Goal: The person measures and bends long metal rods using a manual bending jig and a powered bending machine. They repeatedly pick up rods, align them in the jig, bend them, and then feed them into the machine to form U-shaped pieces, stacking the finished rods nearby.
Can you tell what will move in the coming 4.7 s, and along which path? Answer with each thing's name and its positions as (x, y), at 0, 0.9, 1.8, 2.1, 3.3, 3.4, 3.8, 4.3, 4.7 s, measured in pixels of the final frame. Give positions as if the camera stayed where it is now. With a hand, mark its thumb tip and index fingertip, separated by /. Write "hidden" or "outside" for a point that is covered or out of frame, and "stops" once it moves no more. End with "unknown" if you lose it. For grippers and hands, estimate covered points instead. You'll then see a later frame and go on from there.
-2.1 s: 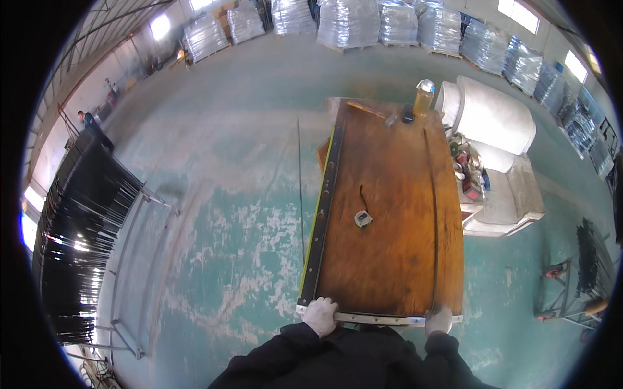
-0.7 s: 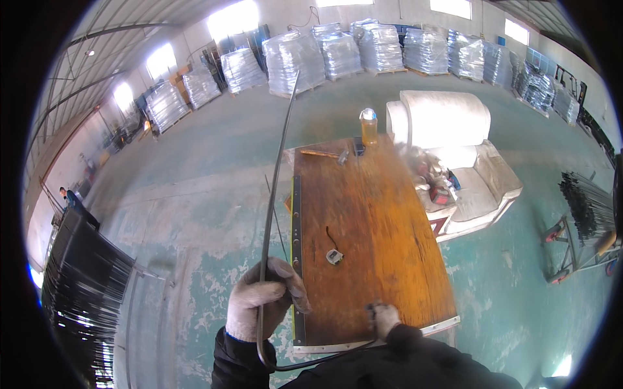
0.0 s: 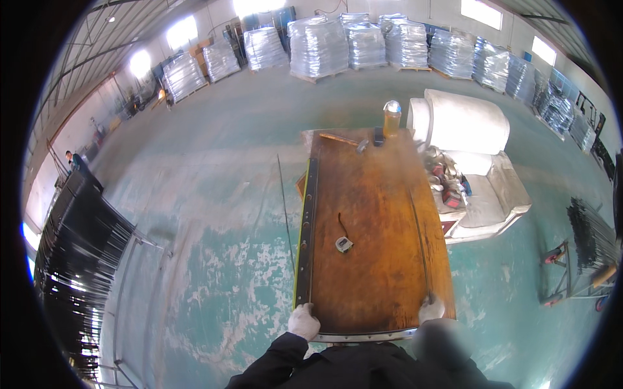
U-shaped bent metal rod: (365, 334) (368, 334) (367, 334) (366, 336) (249, 223) (245, 211) (265, 160) (311, 128) (323, 135)
left hand: (312, 317)/(310, 306) (329, 342)/(322, 336) (312, 325)/(312, 322) (306, 319)/(304, 316) (228, 217)/(231, 219) (222, 204)/(225, 206) (233, 164)/(233, 164) (278, 124)/(278, 124) (293, 129)/(292, 129)
right hand: (426, 299)/(428, 293) (418, 327)/(428, 316) (423, 314)/(430, 305) (429, 302)/(425, 303) (298, 181)/(303, 198) (296, 168)/(299, 183) (320, 123)/(319, 131) (353, 119)/(355, 116) (361, 129)/(363, 126)

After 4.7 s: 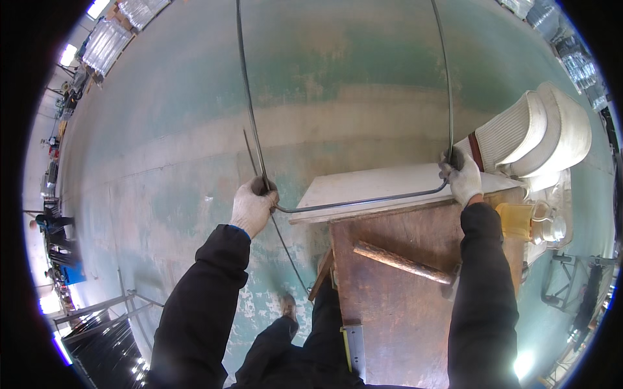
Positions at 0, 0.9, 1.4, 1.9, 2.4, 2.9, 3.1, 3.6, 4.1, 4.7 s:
U-shaped bent metal rod: (362, 202) (365, 205) (366, 206) (367, 205) (367, 205) (368, 206) (369, 206) (369, 212) (269, 332) outside
left hand: (275, 194)/(273, 193) (281, 195)/(279, 195) (282, 196)/(280, 197) (284, 196)/(283, 197) (280, 196)/(280, 196) (281, 197)/(280, 197) (282, 197)/(281, 197) (277, 202)/(276, 196) (208, 340)/(208, 335) outside
right hand: (445, 164)/(445, 151) (445, 165)/(446, 153) (445, 166)/(448, 155) (447, 166)/(449, 156) (446, 165)/(449, 154) (445, 167)/(448, 156) (445, 167)/(447, 156) (450, 170)/(451, 161) (327, 283)/(332, 257) (192, 386)/(185, 381)

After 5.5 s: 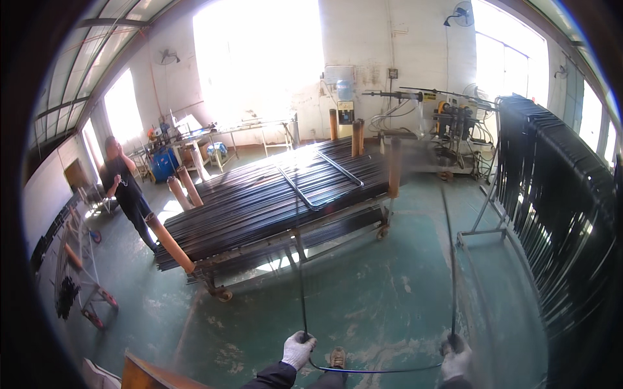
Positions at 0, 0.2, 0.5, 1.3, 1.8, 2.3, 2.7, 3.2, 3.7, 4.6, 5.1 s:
U-shaped bent metal rod: (378, 371) (367, 340) (350, 288) (345, 208) (337, 206) hidden hidden hidden hidden hidden hidden
bunch of U-shaped metal rods: (339, 197) (339, 197) (339, 197) (339, 197) (335, 205) (335, 178) (390, 132) (427, 128) (455, 142) (486, 130) (517, 131)
left hand: (314, 340)/(313, 340) (304, 303)/(304, 303) (300, 256)/(298, 256) (307, 202)/(304, 201) (305, 208)/(297, 210) (308, 185)/(305, 184) (351, 118)/(348, 118) (416, 93)/(420, 94) (454, 113)/(454, 114) (481, 123)/(485, 125) (474, 131)/(475, 132)
right hand: (447, 346)/(451, 337) (426, 299)/(428, 292) (405, 255)/(405, 251) (369, 184)/(369, 183) (355, 188)/(360, 186) (364, 160)/(364, 161) (411, 124)/(412, 124) (448, 144)/(448, 145) (460, 170)/(460, 171) (486, 131)/(488, 133) (517, 131)/(519, 132)

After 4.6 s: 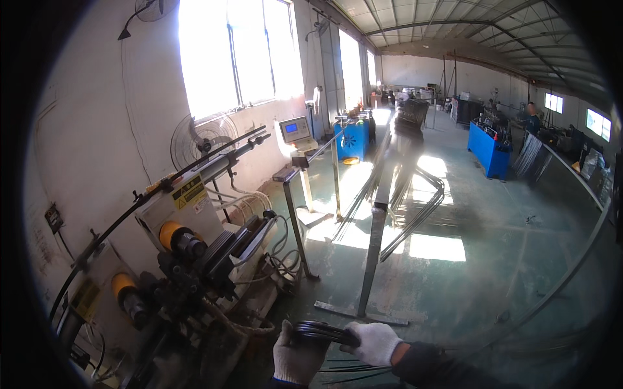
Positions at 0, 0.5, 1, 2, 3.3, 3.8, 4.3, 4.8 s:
bunch of U-shaped metal rods: (329, 334) (375, 189) hidden hidden hidden hidden hidden hidden
left hand: (286, 321)/(310, 319) (263, 311)/(268, 310) (232, 321)/(231, 320) (138, 350)/(131, 345) (137, 351)/(134, 347) (138, 358)/(133, 350) stops
right hand: (343, 347)/(348, 335) (389, 196)/(391, 191) (388, 166)/(390, 158) (207, 328)/(200, 324) (207, 332)/(203, 328) (218, 303)/(217, 303) (213, 301)/(213, 301) (221, 304)/(222, 304)

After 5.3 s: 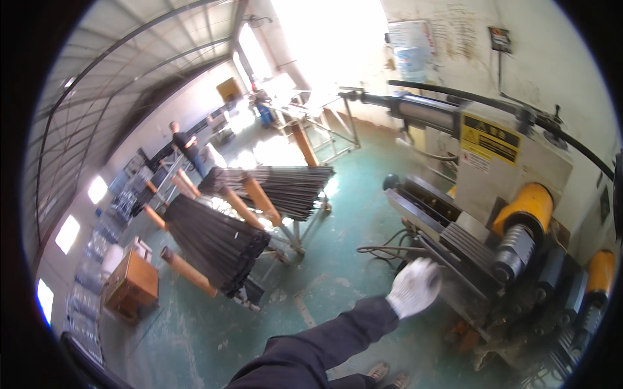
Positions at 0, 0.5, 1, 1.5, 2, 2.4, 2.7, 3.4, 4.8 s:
wheeled cart loaded with straight metal rods: (212, 241) (212, 241) (212, 241) (203, 235) (200, 235) (197, 234) (194, 234) (186, 229) (178, 221)
left hand: (435, 282)/(431, 278) (269, 358)/(269, 359) (171, 271)/(168, 273) (168, 252)/(160, 258) (165, 255)/(161, 253) (162, 248)/(159, 250) (158, 242)/(157, 244) (152, 231)/(151, 233) (147, 220)/(146, 222)
right hand: outside (441, 361)/(444, 360) (268, 261)/(270, 258) (209, 198)/(206, 189) (207, 194)/(208, 191) (202, 192)/(203, 189) (199, 192)/(200, 189) (188, 190)/(189, 188) (178, 187)/(178, 186)

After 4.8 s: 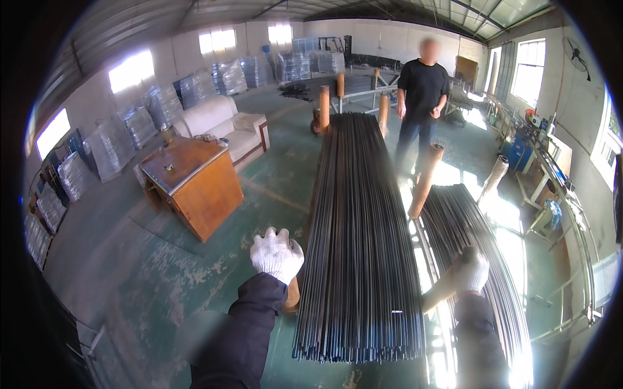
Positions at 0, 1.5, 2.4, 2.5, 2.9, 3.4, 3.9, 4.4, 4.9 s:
wheeled cart loaded with straight metal rods: (358, 229) (372, 144) (377, 125) (380, 122) (391, 125) (402, 130) (405, 119) (403, 118) (405, 111)
left hand: (290, 242)/(283, 238) (318, 154)/(315, 152) (331, 130)/(329, 128) (333, 128)/(331, 126) (336, 125)/(335, 123) (342, 118)/(341, 116) (350, 113)/(349, 110) (358, 110)/(359, 103) (366, 149)/(368, 149)
right hand: (460, 256)/(465, 254) (432, 184)/(436, 181) (424, 152)/(428, 151) (424, 149)/(427, 149) (425, 142)/(426, 142) (425, 135)/(425, 136) (425, 128)/(426, 127) (442, 134)/(448, 135) (438, 142)/(443, 146)

